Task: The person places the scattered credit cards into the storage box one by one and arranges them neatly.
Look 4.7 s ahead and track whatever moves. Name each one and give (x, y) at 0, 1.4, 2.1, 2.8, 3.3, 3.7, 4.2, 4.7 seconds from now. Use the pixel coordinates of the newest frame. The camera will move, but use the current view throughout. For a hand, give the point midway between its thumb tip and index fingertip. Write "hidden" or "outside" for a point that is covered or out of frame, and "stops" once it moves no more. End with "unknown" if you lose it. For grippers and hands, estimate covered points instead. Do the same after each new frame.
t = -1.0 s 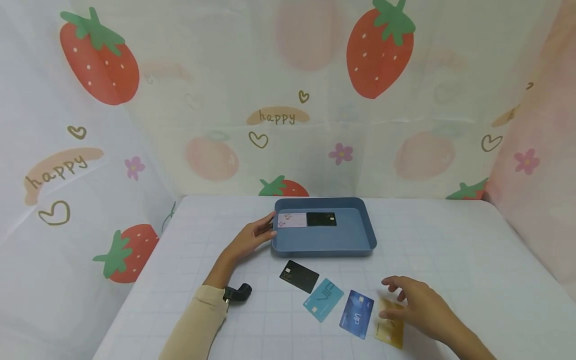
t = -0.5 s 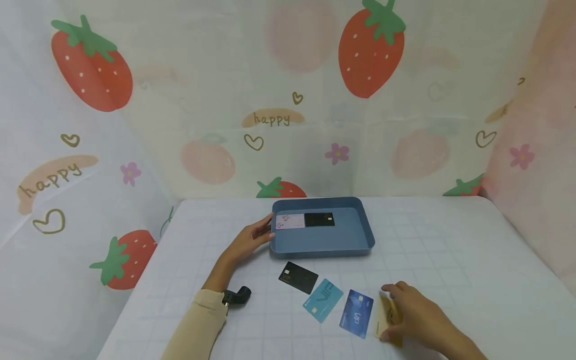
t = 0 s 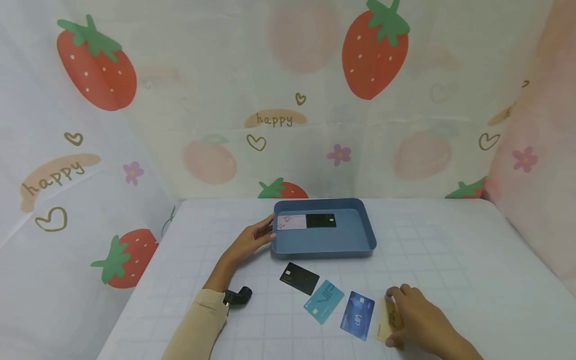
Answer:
yellow credit card: (390, 322) (398, 328) (405, 320) (397, 295) (391, 276) (386, 260) (378, 244) (373, 234)
right hand: (374, 310) (385, 306) (395, 296) (390, 275) (388, 258) (384, 244) (376, 230) (371, 222)

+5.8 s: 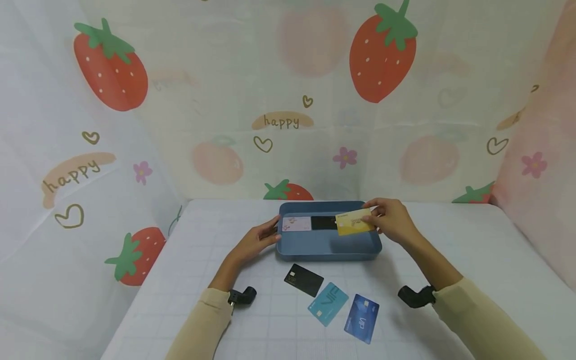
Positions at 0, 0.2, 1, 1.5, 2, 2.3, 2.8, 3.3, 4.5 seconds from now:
yellow credit card: (356, 222) (351, 219) (345, 214) (341, 216) (339, 216) stops
right hand: (355, 211) (350, 209) (344, 204) (341, 206) stops

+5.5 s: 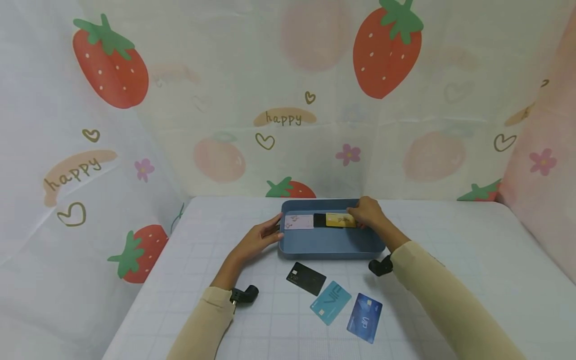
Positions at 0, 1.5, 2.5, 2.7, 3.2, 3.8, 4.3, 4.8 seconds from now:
right hand: (343, 209) (345, 219) (350, 251) (350, 261) (348, 280) (347, 294) (348, 304) (348, 306)

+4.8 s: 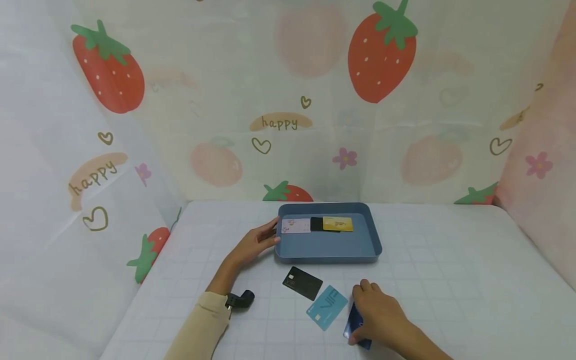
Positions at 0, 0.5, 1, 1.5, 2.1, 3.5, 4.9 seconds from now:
dark blue VIP card: (358, 324) (359, 325) (363, 320) (367, 321) (371, 322) (357, 305) (341, 278)
right hand: (345, 311) (344, 308) (351, 304) (358, 300) (363, 295) (355, 280) (346, 260)

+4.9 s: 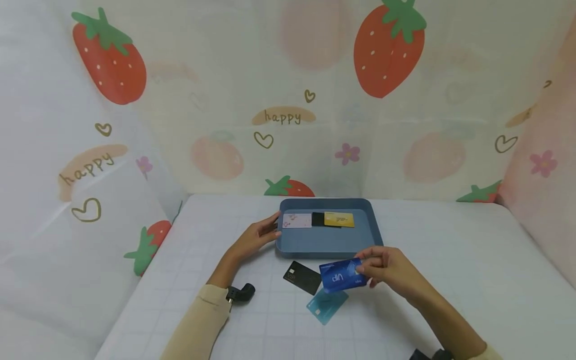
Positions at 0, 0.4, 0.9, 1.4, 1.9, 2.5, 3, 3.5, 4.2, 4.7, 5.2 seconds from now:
dark blue VIP card: (343, 275) (337, 267) (331, 251) (327, 240) (321, 232) (313, 233) (306, 236) (302, 236) (298, 240) stops
right hand: (347, 257) (341, 249) (339, 237) (333, 228) (327, 221) (319, 221) (309, 223) (305, 225) (305, 227) stops

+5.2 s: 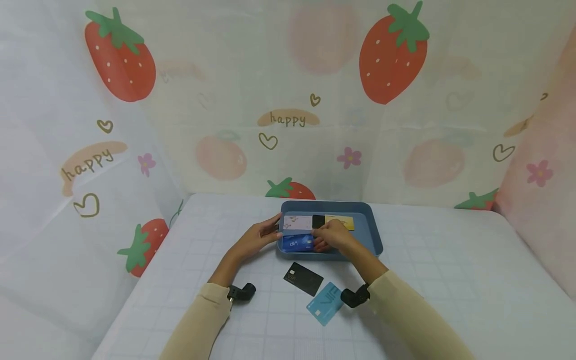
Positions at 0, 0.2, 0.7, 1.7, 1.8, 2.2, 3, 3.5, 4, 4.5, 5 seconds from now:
right hand: (308, 230) (309, 229) (308, 230) (311, 227) (311, 227) (313, 227) (318, 229) (319, 236) (320, 248) (322, 259) (321, 269)

